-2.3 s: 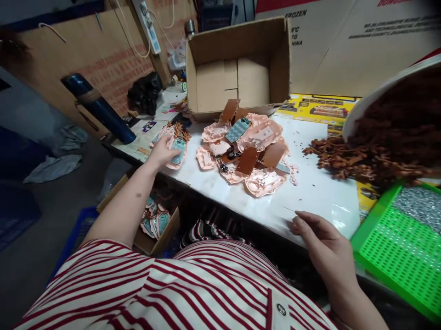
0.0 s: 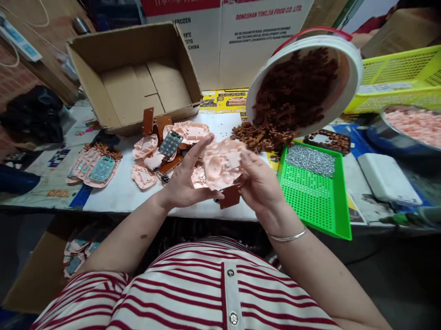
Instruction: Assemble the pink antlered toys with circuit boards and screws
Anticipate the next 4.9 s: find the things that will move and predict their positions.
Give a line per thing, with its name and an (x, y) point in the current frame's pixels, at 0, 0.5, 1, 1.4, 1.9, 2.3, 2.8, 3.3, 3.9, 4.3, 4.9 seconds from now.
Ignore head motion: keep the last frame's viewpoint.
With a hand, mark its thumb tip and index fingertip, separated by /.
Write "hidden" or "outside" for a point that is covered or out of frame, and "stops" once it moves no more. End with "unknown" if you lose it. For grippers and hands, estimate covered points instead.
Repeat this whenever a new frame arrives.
pink plastic toy shell: (223, 165) (209, 165) (209, 173) (203, 175) (195, 182) (197, 186) (201, 195) (203, 184) (198, 192) (218, 216) (220, 218)
green and brown circuit board: (230, 196) (208, 209) (207, 217) (206, 221) (212, 221) (211, 224) (203, 218) (207, 226) (209, 239) (212, 253) (212, 247)
small round black speaker: hidden hidden hidden (215, 209) (211, 212) (209, 213) hidden hidden (236, 210) (226, 206) (219, 206)
left hand: (221, 200)/(211, 138) (206, 186)/(212, 142) (203, 186)/(225, 152) (190, 188)/(210, 156) (188, 208)/(202, 160) unknown
right hand: (238, 151)/(234, 154) (223, 193)/(204, 194) (212, 219)/(194, 218) (215, 229)/(205, 202) (214, 218)/(206, 204) (206, 221)/(201, 211) (208, 217)/(209, 202) (197, 229)/(197, 219) (236, 215)/(235, 205) (230, 211)/(230, 209) (224, 212)/(218, 204)

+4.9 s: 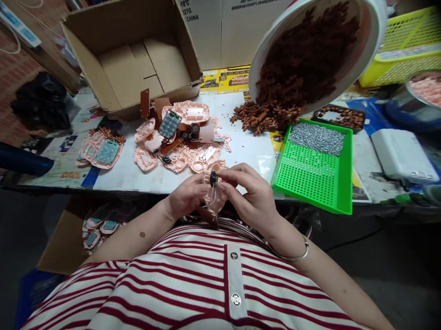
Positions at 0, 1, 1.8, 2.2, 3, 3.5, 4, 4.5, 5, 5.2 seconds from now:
pink plastic toy shell: (215, 191) (199, 164) (215, 192) (212, 192) (210, 195) (202, 182) (208, 195) (211, 196) (215, 198) (216, 199)
green and brown circuit board: (207, 215) hidden hidden hidden hidden (225, 200) (239, 171) (230, 161) (239, 167) (235, 168)
small round black speaker: (214, 178) (244, 183) (224, 176) (221, 171) (218, 181) (202, 167) (213, 179) (216, 180) (219, 181) (221, 182)
left hand: (211, 187)/(223, 183) (211, 194)/(201, 146) (205, 179)/(227, 176) (210, 179)/(225, 181) (222, 182)/(226, 182) (210, 164)/(209, 166) (209, 168)/(219, 176) (226, 184)/(223, 180) stops
right hand: (219, 183)/(213, 176) (246, 189)/(246, 177) (228, 184)/(226, 175) (225, 178)/(223, 173) (213, 190)/(211, 173) (227, 203)/(220, 185) (229, 176)/(229, 172) (229, 159)/(236, 176) (239, 163)/(246, 147) (236, 165)/(235, 155)

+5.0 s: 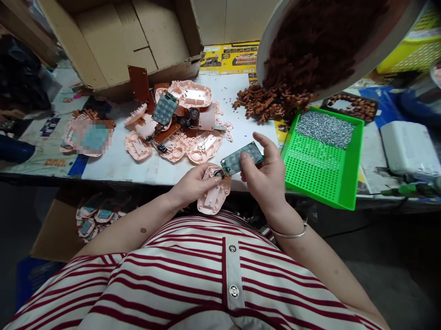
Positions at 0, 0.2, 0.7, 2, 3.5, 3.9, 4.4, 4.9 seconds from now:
pink plastic toy shell: (214, 191) (215, 192) (217, 191) (219, 192) (218, 187) (216, 180) stops
green and brown circuit board: (241, 159) (237, 159) (233, 160) (227, 163) (227, 163) (220, 182) stops
small round black speaker: (218, 173) (221, 173) (220, 173) (219, 174) (217, 169) (215, 164) stops
left hand: (229, 179)/(223, 173) (227, 179)/(223, 173) (224, 179)/(224, 173) (224, 183)/(222, 168) (224, 174)/(225, 167) (222, 172)/(223, 164) (221, 175)/(223, 164) (214, 177)/(220, 166)
right hand: (242, 154)/(249, 137) (238, 156)/(237, 145) (228, 168)/(231, 154) (225, 166)/(228, 158) (234, 168)/(224, 162) (225, 194)/(213, 190) (221, 194)/(213, 189) (220, 197)/(215, 187)

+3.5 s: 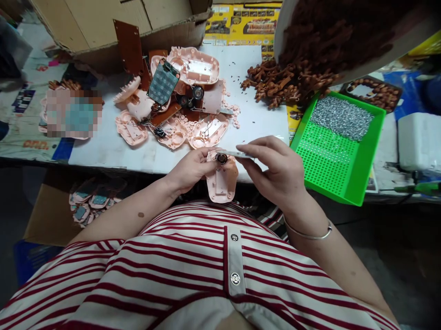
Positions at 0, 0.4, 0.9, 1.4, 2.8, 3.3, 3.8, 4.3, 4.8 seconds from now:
pink plastic toy shell: (222, 178) (220, 171) (219, 170) (219, 171) (218, 174) (223, 166) (227, 160) stops
green and brown circuit board: (235, 153) (224, 172) (221, 172) (221, 172) (220, 175) (223, 167) (227, 161) stops
left hand: (230, 164)/(230, 157) (227, 163)/(228, 153) (227, 165)/(228, 153) (219, 167)/(224, 156) (225, 164)/(227, 160) (229, 163)/(234, 148) (240, 165)/(238, 143) stops
right hand: (243, 158)/(232, 151) (228, 186)/(216, 181) (225, 186)/(216, 180) (223, 188)/(218, 178) (215, 198)/(216, 177) (212, 187)/(226, 147) (213, 181)/(229, 144) stops

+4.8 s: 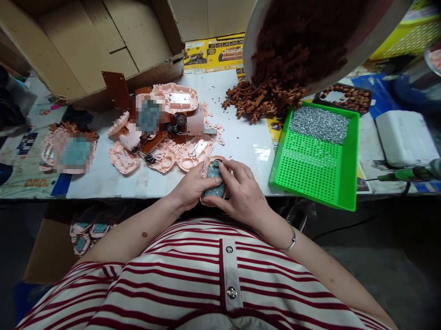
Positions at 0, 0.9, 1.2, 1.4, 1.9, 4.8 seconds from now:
pink plastic toy shell: (214, 180) (214, 180) (213, 179) (214, 179) (252, 171) (257, 167)
green and brown circuit board: (215, 181) (214, 180) (213, 179) (214, 179) (253, 171) (258, 167)
grey electric screwdriver: (424, 171) (424, 171) (424, 171) (424, 171) hidden (440, 109)
left hand: (226, 181)/(225, 162) (227, 182)/(225, 165) (226, 180)/(224, 163) (227, 182)/(224, 163) (269, 175)/(262, 158) (272, 170)/(270, 155)
right hand: (204, 199)/(215, 162) (219, 184)/(213, 163) (217, 184)/(213, 163) (219, 188)/(215, 164) unknown

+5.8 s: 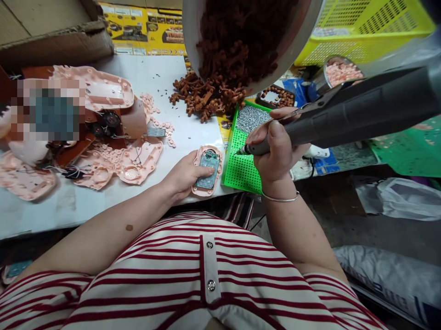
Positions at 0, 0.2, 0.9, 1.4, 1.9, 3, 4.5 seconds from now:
pink plastic toy shell: (207, 171) (207, 171) (205, 167) (205, 166) (206, 167) (205, 166) (151, 200)
green and brown circuit board: (207, 171) (208, 171) (206, 167) (205, 167) (206, 168) (206, 167) (152, 200)
grey electric screwdriver: (345, 117) (346, 113) (327, 198) (330, 198) (314, 194) (310, 195) (422, 219)
left hand: (220, 173)/(216, 157) (220, 172)/(215, 157) (217, 169)/(212, 152) (218, 170)/(213, 151) (218, 170)/(214, 151) (218, 169)/(213, 152) (159, 207)/(170, 180)
right hand: (271, 126)/(271, 116) (268, 126)/(268, 118) (267, 195)/(264, 170) (257, 192)/(260, 171) (254, 191)/(255, 170) (249, 192)/(250, 178) (219, 142)/(222, 133)

